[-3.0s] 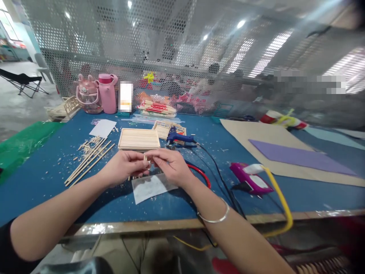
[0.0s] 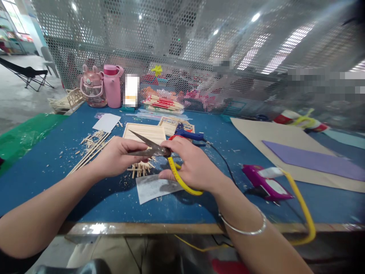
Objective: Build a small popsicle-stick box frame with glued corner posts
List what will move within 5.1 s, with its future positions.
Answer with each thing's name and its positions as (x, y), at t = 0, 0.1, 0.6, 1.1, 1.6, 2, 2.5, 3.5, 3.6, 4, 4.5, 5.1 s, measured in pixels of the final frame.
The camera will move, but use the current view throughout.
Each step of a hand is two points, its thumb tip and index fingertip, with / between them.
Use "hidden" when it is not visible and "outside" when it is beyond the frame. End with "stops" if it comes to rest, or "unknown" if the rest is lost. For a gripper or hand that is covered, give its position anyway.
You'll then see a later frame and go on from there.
scissors with red and yellow handles: (169, 154) (169, 154) (169, 155) (170, 156) (170, 156) (172, 149) (169, 154) (169, 156) (170, 156) (170, 156) (218, 178) (214, 172)
short wooden stick: hidden hidden hidden hidden hidden (149, 149) hidden hidden hidden hidden (155, 149) (161, 164)
left hand: (149, 157)/(155, 155) (148, 157)/(154, 156) (149, 157)/(154, 158) (148, 159)/(157, 158) (148, 157)/(153, 159) (151, 154)/(154, 154) (151, 158)/(156, 154) (151, 161)/(159, 157) (151, 162)/(158, 157) (155, 159)/(160, 155) (158, 153)/(158, 153) (161, 164)/(154, 141)
right hand: (157, 176)/(159, 148) (157, 175)/(159, 148) (157, 178)/(159, 148) (158, 183)/(160, 151) (159, 177)/(160, 151) (159, 174)/(162, 145) (157, 183)/(157, 148) (159, 192)/(156, 150) (158, 191)/(156, 150) (160, 188)/(157, 148) (224, 183)/(218, 177) (160, 165)/(154, 161)

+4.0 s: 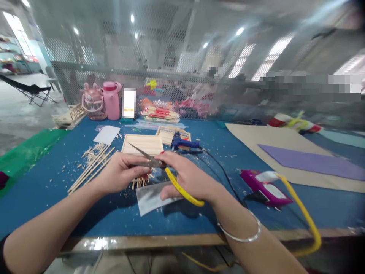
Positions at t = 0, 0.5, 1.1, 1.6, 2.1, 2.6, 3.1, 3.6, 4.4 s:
scissors with red and yellow handles: (165, 166) (216, 185) (207, 178) stops
white-backed sandpaper piece: (157, 197) (157, 197) (157, 197) (156, 202) (150, 180) (147, 187) (147, 189) (158, 187) (152, 189)
short wooden stick: hidden (148, 159) (143, 165) (148, 175) hidden hidden hidden hidden (152, 173)
short wooden stick: hidden (151, 160) (158, 174) (163, 183) (163, 172) hidden hidden hidden hidden
left hand: (151, 169)/(157, 165) (154, 164)/(155, 163) (158, 174)/(151, 151) (155, 186)/(157, 177) (143, 183)/(148, 183) (146, 185)/(147, 179) (153, 187)/(149, 182) (154, 179)/(151, 185) (149, 184)/(145, 182)
right hand: (157, 197)/(153, 158) (220, 189)/(216, 184) (157, 175)/(151, 171) (158, 188)/(159, 193) (158, 177)/(157, 181) (151, 175)/(156, 179) (151, 178)/(154, 182) (158, 177)/(163, 180) (155, 179)/(158, 182)

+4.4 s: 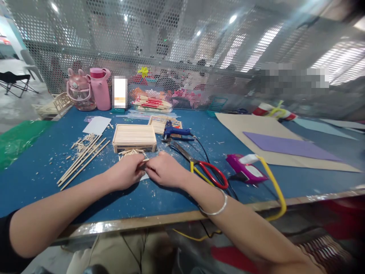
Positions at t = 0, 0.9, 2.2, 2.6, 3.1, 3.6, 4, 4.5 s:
white-backed sandpaper piece: (145, 175) (148, 174) (150, 173) (151, 171) (147, 172) (148, 172) (147, 174) (153, 170)
short wooden stick: (145, 161) (147, 160) (147, 161) (146, 160) (138, 148) (145, 157) stops
short wooden stick: hidden hidden hidden (158, 153) (153, 163) (155, 157) (156, 153) (157, 148)
left hand: (143, 171)/(139, 170) (143, 170)/(141, 169) (142, 171)/(139, 169) (144, 170)/(141, 169) (149, 157)/(135, 160) (146, 176)/(140, 168) (145, 175)/(140, 168) (144, 183)/(140, 168)
right hand: (148, 166)/(151, 170) (150, 167)/(151, 170) (154, 162)/(156, 166) (153, 154)/(156, 163) (152, 157)/(157, 164) (151, 161)/(153, 166) (149, 163)/(152, 166) (156, 147)/(158, 156)

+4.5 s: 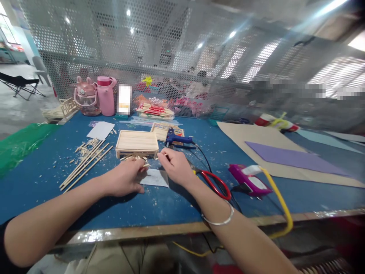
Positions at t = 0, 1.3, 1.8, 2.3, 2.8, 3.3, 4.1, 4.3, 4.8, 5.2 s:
white-backed sandpaper piece: (154, 178) (160, 186) (151, 164) (158, 173) (151, 179) (148, 181) (154, 178) (154, 179) stops
short wooden stick: (146, 165) (148, 172) (141, 157) (153, 179) (149, 175) (146, 171) (142, 162) (140, 160) (144, 165) (144, 166)
short wooden stick: (159, 155) (177, 146) (172, 151) (165, 156) hidden hidden (152, 167) hidden hidden hidden
left hand: (145, 190)/(141, 175) (145, 181)/(140, 180) (138, 169)/(136, 169) (144, 175)/(143, 179) (143, 177)/(142, 179) (143, 178)/(138, 180) (149, 173)/(134, 172) (151, 169)/(134, 170) (145, 178)/(139, 175) (144, 178)/(138, 175)
right hand: (158, 155)/(160, 163) (181, 141)/(182, 152) (176, 145)/(178, 156) (166, 151)/(170, 161) (154, 168)/(158, 174) (152, 171)/(154, 173) (153, 165)/(153, 169) (151, 169)/(149, 173) (153, 171)/(152, 174) (150, 174)/(151, 177)

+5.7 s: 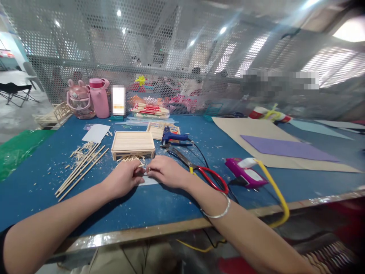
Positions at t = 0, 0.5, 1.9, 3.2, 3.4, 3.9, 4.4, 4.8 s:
left hand: (141, 178)/(134, 176) (141, 178)/(135, 176) (147, 173)/(132, 177) (141, 179)/(135, 175) (142, 180)/(135, 175) (142, 179)/(135, 175) (144, 179)/(136, 176) (140, 157)/(144, 165)

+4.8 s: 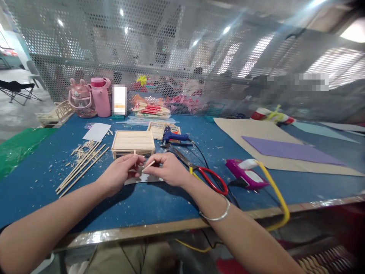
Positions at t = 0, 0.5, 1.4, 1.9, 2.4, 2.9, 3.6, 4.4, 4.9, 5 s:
short wooden stick: hidden hidden (147, 167) (146, 166) (146, 167) (147, 161) (142, 159) (138, 151) stops
short wooden stick: (149, 164) (144, 169) (149, 166) (148, 166) (147, 167) (149, 161) (144, 159) (140, 151) stops
left hand: (140, 156)/(144, 164) (150, 165)/(151, 171) (150, 176)/(145, 147) (146, 173)/(148, 149) (148, 175)/(150, 158) (149, 176)/(148, 152) (148, 160)/(145, 166) (145, 150)/(138, 157) (147, 158)/(140, 161) (146, 158)/(141, 160)
right hand: (143, 170)/(145, 172) (145, 164)/(147, 173) (147, 159)/(150, 165) (144, 165)/(148, 169) (145, 160)/(150, 172) (143, 167)/(149, 174) (141, 168)/(142, 173) (137, 161)/(138, 163) stops

